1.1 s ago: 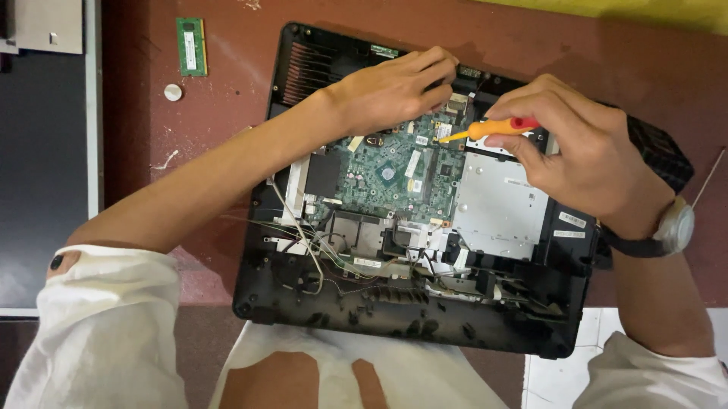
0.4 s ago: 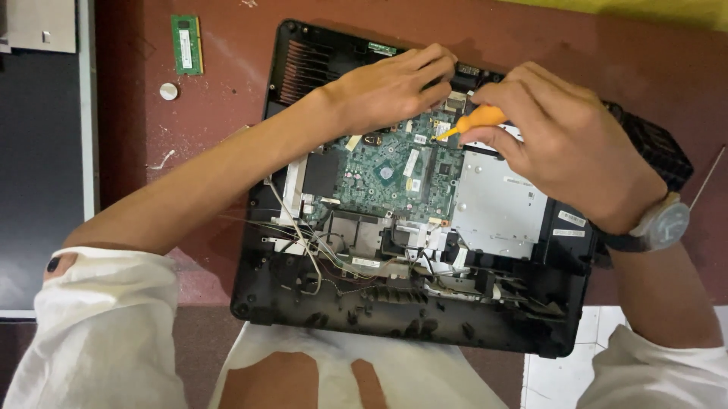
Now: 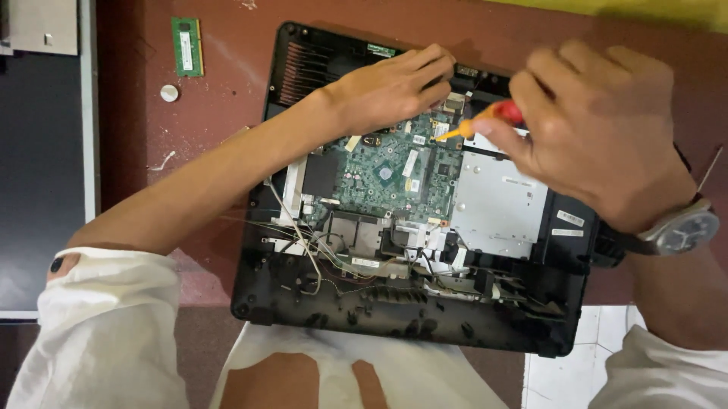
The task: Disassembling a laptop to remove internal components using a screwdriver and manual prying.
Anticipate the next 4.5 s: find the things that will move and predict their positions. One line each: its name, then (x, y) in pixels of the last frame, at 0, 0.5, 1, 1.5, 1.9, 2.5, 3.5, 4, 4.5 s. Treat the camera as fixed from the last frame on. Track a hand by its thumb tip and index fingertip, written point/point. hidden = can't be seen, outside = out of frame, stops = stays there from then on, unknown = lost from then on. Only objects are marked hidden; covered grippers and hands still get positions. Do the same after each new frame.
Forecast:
yellow screwdriver with red cap: (480, 122) (482, 123) (487, 117) (600, 81) (510, 138) (462, 165) (463, 166) (455, 164) (458, 159)
right hand: (470, 116)/(541, 110) (480, 117)/(483, 87) (471, 129)/(480, 90) (593, 106)/(627, 84) (474, 131)/(470, 119) (466, 147)/(438, 136) (455, 144)/(437, 131) (474, 153)/(435, 138) (466, 143)/(438, 136)

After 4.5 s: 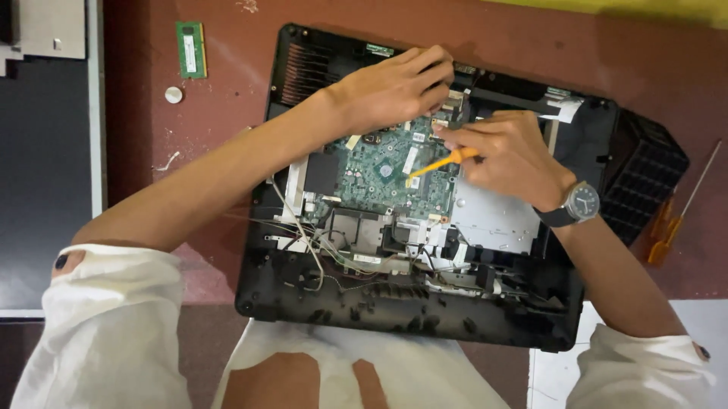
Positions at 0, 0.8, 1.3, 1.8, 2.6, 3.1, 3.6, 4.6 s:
yellow screwdriver with red cap: (457, 156) (450, 153) (521, 156) (415, 137) (410, 173) (412, 170) (402, 162) (401, 160)
silver coin cell battery: (174, 94) (174, 94) hidden hidden (367, 137) (369, 134) (368, 137) hidden
left hand: (425, 101)/(436, 92) (361, 57)/(364, 47) (173, 95)/(169, 101) (183, 106)/(153, 97) (370, 133)/(370, 131) (376, 127)/(376, 125) (373, 131)/(373, 125) (365, 142)/(373, 120)
right hand: (465, 139)/(437, 133) (463, 141)/(438, 133) (491, 142)/(488, 131) (405, 134)/(389, 133) (394, 146)/(384, 147) (399, 143)/(380, 142) (392, 127)/(373, 137) (397, 129)/(387, 138)

